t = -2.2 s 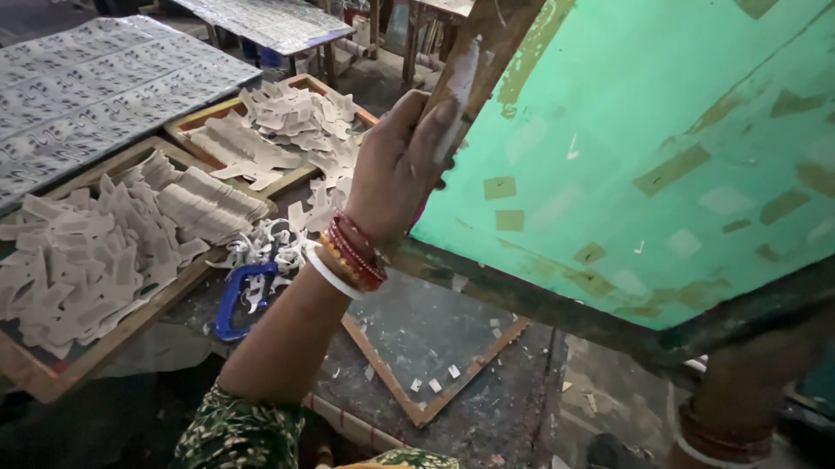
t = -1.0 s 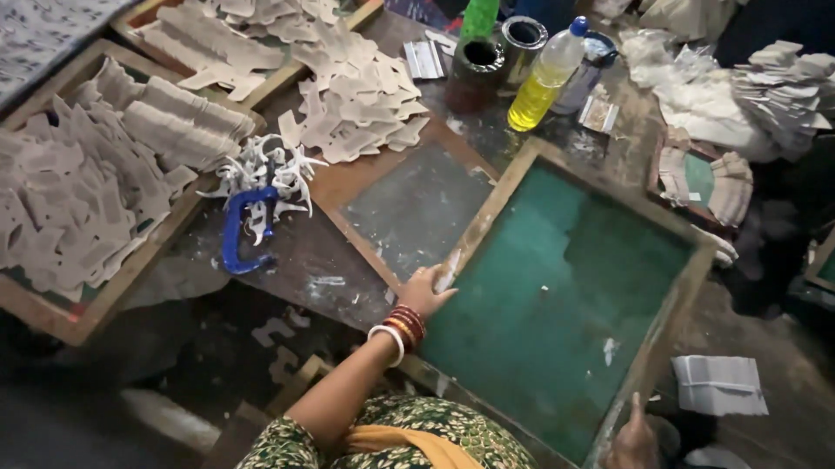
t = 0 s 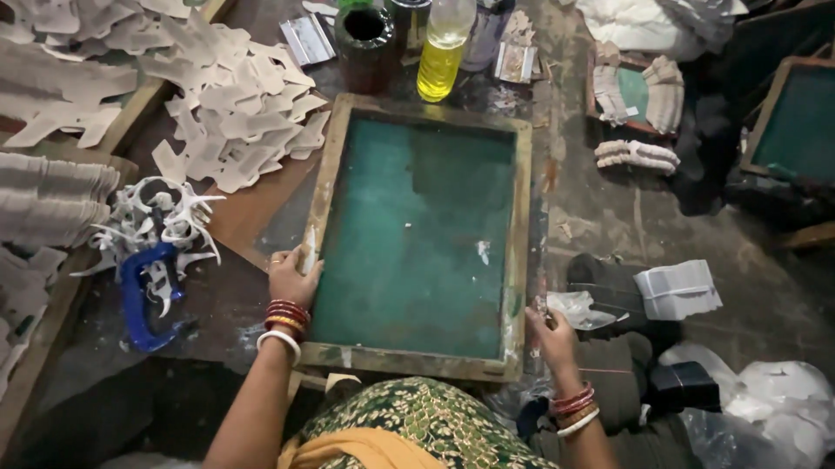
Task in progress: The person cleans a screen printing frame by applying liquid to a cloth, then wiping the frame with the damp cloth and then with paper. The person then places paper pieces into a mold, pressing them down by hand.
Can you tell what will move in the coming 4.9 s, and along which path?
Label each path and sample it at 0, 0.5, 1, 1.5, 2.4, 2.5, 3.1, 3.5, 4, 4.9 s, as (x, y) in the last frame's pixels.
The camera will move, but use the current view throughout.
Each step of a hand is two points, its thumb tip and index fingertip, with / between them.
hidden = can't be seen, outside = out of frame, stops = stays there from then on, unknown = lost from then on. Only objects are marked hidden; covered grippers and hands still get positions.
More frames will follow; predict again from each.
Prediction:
wooden screen printing frame with green mesh: (417, 234) (424, 229) (422, 228) (423, 220) (412, 221) (408, 220) (407, 226) (393, 228) (398, 231) (395, 234)
blue C-clamp: (137, 294) (137, 294) (137, 294) (137, 294) (111, 289) (105, 283) (416, 152) (564, 221) (549, 232) (536, 234)
left hand: (321, 262)/(300, 246) (327, 263)/(300, 245) (319, 263)/(298, 241) (320, 278)/(289, 248) (126, 306)/(102, 306) (119, 289)/(94, 294) (397, 184)/(386, 157) (547, 224)/(544, 218) (526, 229)/(533, 216) (528, 233)/(519, 211)
right hand: (531, 310)/(533, 311) (507, 323)/(538, 309) (507, 322)/(537, 309) (509, 309)/(539, 299) (495, 308)/(527, 290) (492, 314)/(520, 306) (485, 319)/(514, 310) (479, 319)/(505, 308) (481, 324)/(514, 305) (577, 253)/(574, 265)

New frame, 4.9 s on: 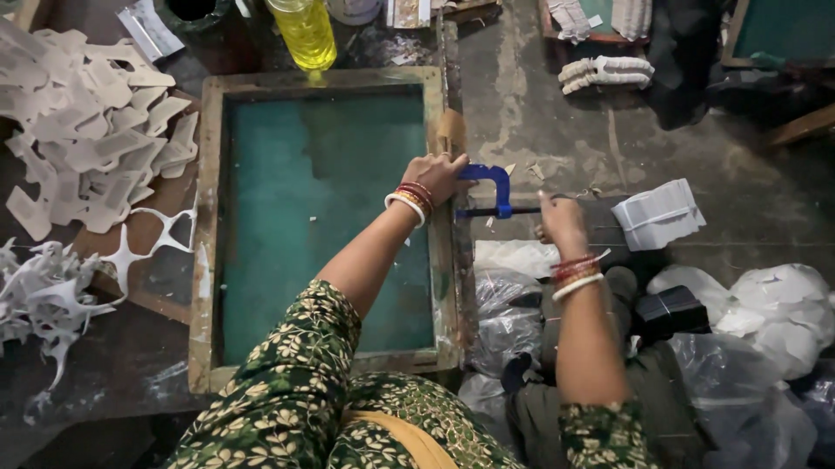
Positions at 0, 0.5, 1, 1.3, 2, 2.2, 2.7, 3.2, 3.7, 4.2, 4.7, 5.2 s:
blue C-clamp: (491, 180) (490, 181) (492, 181) (490, 180) (496, 177) (493, 179) (496, 171) (495, 159) (470, 158) (491, 147) (506, 149) (484, 162)
bunch of white offcut scraps: (46, 300) (46, 300) (46, 300) (46, 300) (46, 300) (46, 300) (46, 300) (46, 300) (46, 300) (46, 300) (59, 318) (102, 334)
left hand: (476, 183)/(463, 161) (475, 184)/(466, 163) (475, 183)/(470, 160) (458, 190)/(464, 160) (456, 185)/(465, 156) (450, 182)/(462, 159) (413, 199)/(418, 161) (241, 268)/(219, 242) (234, 261)/(213, 236) (239, 258)/(219, 236) (122, 327)/(117, 321) (238, 330)/(217, 303)
right hand: (544, 189)/(546, 202) (542, 206)/(531, 201) (543, 199)/(541, 199) (553, 220)/(549, 205) (554, 210)/(550, 202) (554, 194)/(550, 193) (560, 190)/(567, 196) (573, 168)/(576, 181) (562, 169)/(543, 170) (550, 163)/(553, 183) (562, 146)/(573, 153) (590, 162)/(571, 166)

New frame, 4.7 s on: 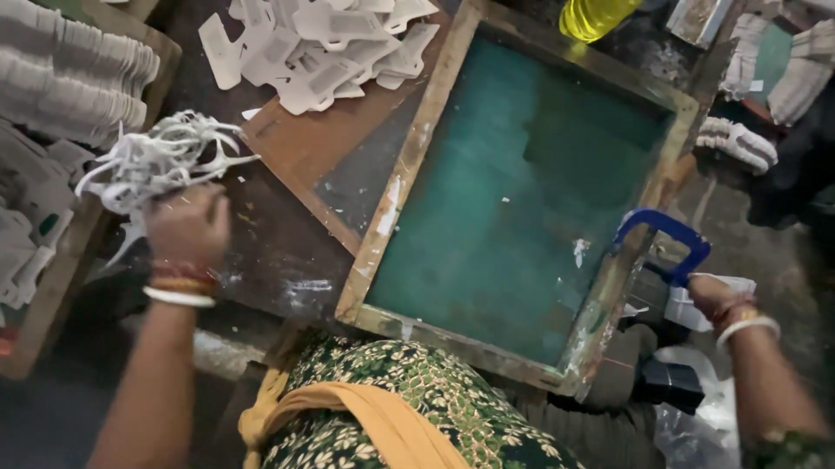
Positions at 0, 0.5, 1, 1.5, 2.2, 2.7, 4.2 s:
wooden screen printing frame with green mesh: (519, 198) (519, 198) (519, 198) (519, 198) (519, 198) (519, 198) (541, 241)
blue C-clamp: (669, 231) (656, 242) (653, 254) (663, 245) (661, 237) (655, 240) (617, 373)
bunch of white offcut scraps: (159, 159) (180, 183) stops
left hand: (222, 202)/(216, 190) (363, 291)/(354, 249) (360, 294)/(356, 253) (368, 291)/(364, 254) (365, 274)/(354, 237) (357, 285)/(347, 251) (279, 314)/(277, 293)
right hand: (720, 265)/(718, 273) (757, 319)/(727, 300) (690, 290)/(678, 291) (704, 291)/(697, 296) (750, 324)/(719, 304) (717, 294)/(702, 297) (380, 399)/(400, 379)

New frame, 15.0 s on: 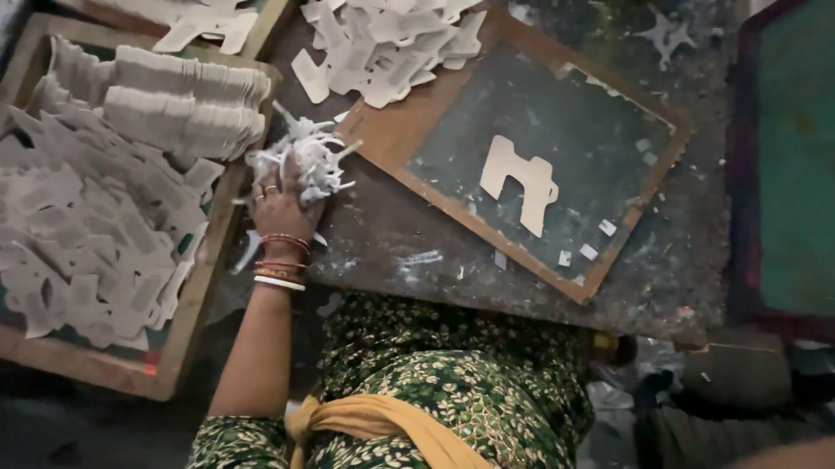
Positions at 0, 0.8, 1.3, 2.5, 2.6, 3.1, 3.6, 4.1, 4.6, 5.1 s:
bunch of white offcut scraps: (303, 159) (432, 229) (434, 225) (427, 223) (425, 225) (388, 221) (265, 198) (288, 220) stops
pile of beige paper cutouts: (385, 46) (385, 46) (385, 46) (385, 46) (385, 46) (385, 46) (385, 46) outside outside outside
left hand: (323, 200)/(288, 155) (374, 239)/(398, 195) (418, 207)/(423, 190) (428, 224)/(437, 205) (429, 227)/(433, 214) (402, 249)/(388, 218) (272, 225)/(255, 178) (336, 18)/(280, 7) outside outside
right hand: outside/(834, 82) (365, 298)/(388, 222) (407, 298)/(403, 248) (405, 292)/(398, 255) (416, 307)/(407, 255) (434, 245)/(430, 231) (505, 214)/(508, 228) (440, 32)/(477, 13) outside outside

